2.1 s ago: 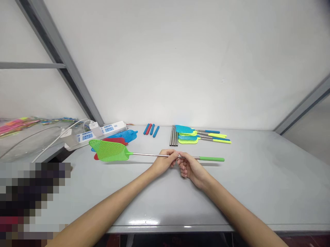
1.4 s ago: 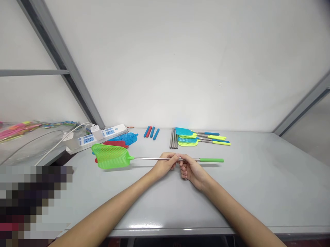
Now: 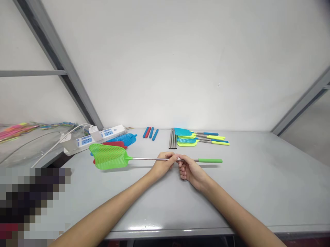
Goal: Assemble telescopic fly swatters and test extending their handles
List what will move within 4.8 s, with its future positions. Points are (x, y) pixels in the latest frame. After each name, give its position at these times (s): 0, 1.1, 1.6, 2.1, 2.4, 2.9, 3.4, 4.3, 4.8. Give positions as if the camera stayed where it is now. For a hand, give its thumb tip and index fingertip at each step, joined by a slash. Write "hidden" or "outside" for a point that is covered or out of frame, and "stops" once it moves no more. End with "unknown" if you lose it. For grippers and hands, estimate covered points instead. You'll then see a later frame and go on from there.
green telescopic fly swatter: (155, 159) (156, 159) (157, 159) (158, 157) (157, 153) (158, 151) (157, 150) (155, 149) (158, 152)
left hand: (178, 155)/(178, 164) (178, 154)/(177, 165) (176, 153)/(177, 166) (174, 148)/(173, 168) (179, 149)/(171, 165) (178, 149)/(169, 162) (178, 148)/(168, 162) (171, 146)/(161, 160) (170, 148)/(162, 163)
right hand: (181, 156)/(181, 165) (181, 155)/(183, 167) (181, 156)/(184, 166) (185, 153)/(192, 162) (187, 151)/(195, 159) (189, 151)/(197, 156) (192, 150)/(200, 156) stops

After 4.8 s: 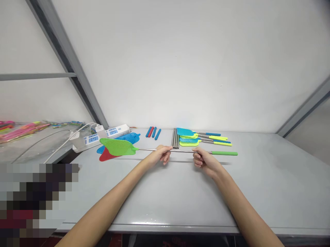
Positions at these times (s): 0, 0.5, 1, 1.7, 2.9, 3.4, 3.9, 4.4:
left hand: (172, 147)/(164, 161) (176, 149)/(172, 161) (176, 150)/(174, 162) (176, 151)/(183, 153) (177, 152)/(184, 152) stops
right hand: (193, 149)/(200, 156) (189, 151)/(192, 160) (186, 152)/(189, 161) (185, 152)/(187, 161) (186, 154)/(188, 160) (186, 154)/(188, 160) (187, 153)/(188, 160) (192, 149)/(191, 158)

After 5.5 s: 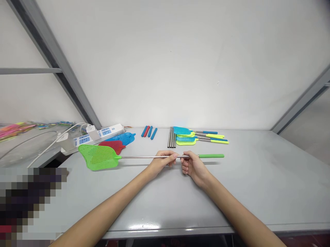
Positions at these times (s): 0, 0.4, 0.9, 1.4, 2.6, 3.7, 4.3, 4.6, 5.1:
green telescopic fly swatter: (151, 157) (150, 157) (151, 155) (145, 159) (152, 157) (151, 150) (147, 148) (136, 157) (137, 157)
left hand: (177, 155)/(178, 162) (177, 156)/(176, 162) (177, 155)/(173, 161) (178, 153)/(177, 165) (175, 155)/(165, 165) (169, 149)/(158, 157) (175, 150)/(171, 160) (179, 155)/(179, 165) (178, 154)/(180, 165)
right hand: (185, 152)/(184, 161) (185, 152)/(184, 161) (185, 152)/(184, 161) (182, 151)/(181, 164) (183, 156)/(190, 163) (186, 153)/(194, 159) (187, 149)/(192, 160) (180, 154)/(184, 166) (180, 153)/(183, 166)

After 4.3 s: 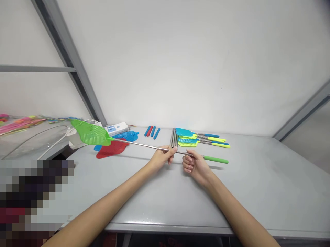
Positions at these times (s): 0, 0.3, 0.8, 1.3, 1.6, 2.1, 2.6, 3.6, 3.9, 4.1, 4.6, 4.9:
green telescopic fly swatter: (151, 147) (140, 155) (141, 154) (141, 155) (141, 155) (140, 156) (140, 158) (148, 157) stops
left hand: (177, 150)/(172, 159) (181, 155)/(180, 165) (180, 154)/(181, 165) (178, 155)/(176, 167) (179, 155)/(177, 167) (179, 154)/(178, 167) (180, 155)/(180, 169) (181, 155)/(183, 165) stops
right hand: (188, 150)/(193, 160) (182, 154)/(185, 166) (182, 153)/(184, 166) (182, 153)/(187, 166) (184, 152)/(187, 166) (184, 152)/(188, 166) (184, 152)/(189, 165) (183, 155)/(184, 165) (183, 155)/(187, 165) stops

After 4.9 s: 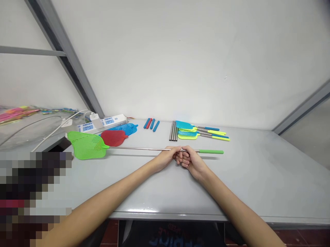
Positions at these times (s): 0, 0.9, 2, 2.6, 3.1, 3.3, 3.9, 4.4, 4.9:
green telescopic fly swatter: (147, 149) (148, 148) (147, 147) (146, 146) (143, 146) (141, 146) (140, 141) (139, 143) (141, 145)
left hand: (182, 147)/(186, 157) (179, 147)/(174, 156) (174, 144)/(169, 153) (176, 143)/(173, 154) (178, 146)/(175, 153) (179, 147)/(175, 153) (177, 144)/(174, 152) (179, 146)/(177, 155) (180, 147)/(180, 160)
right hand: (184, 147)/(188, 157) (184, 147)/(190, 155) (191, 145)/(197, 152) (192, 142)/(196, 152) (190, 142)/(192, 152) (188, 142)/(190, 152) (185, 146)/(182, 151) (183, 147)/(181, 154) (183, 150)/(184, 161)

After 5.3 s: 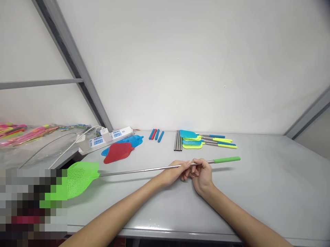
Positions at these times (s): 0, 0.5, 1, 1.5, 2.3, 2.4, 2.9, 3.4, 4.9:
green telescopic fly swatter: (154, 169) (138, 162) (140, 156) (141, 156) (144, 153) (144, 153) (147, 153) (147, 151) (145, 142)
left hand: (190, 162)/(189, 177) (184, 158)/(182, 172) (181, 158)/(180, 170) (182, 157)/(182, 170) (182, 151)/(183, 171) (180, 149)/(182, 171) (170, 143)/(184, 162) (176, 143)/(186, 150) (161, 133)/(165, 144)
right hand: (195, 160)/(197, 172) (190, 159)/(191, 170) (188, 159)/(188, 170) (186, 157)/(187, 172) (186, 157)/(188, 172) (186, 157)/(188, 172) (190, 155)/(197, 167) (195, 153)/(205, 161) (201, 148)/(210, 155)

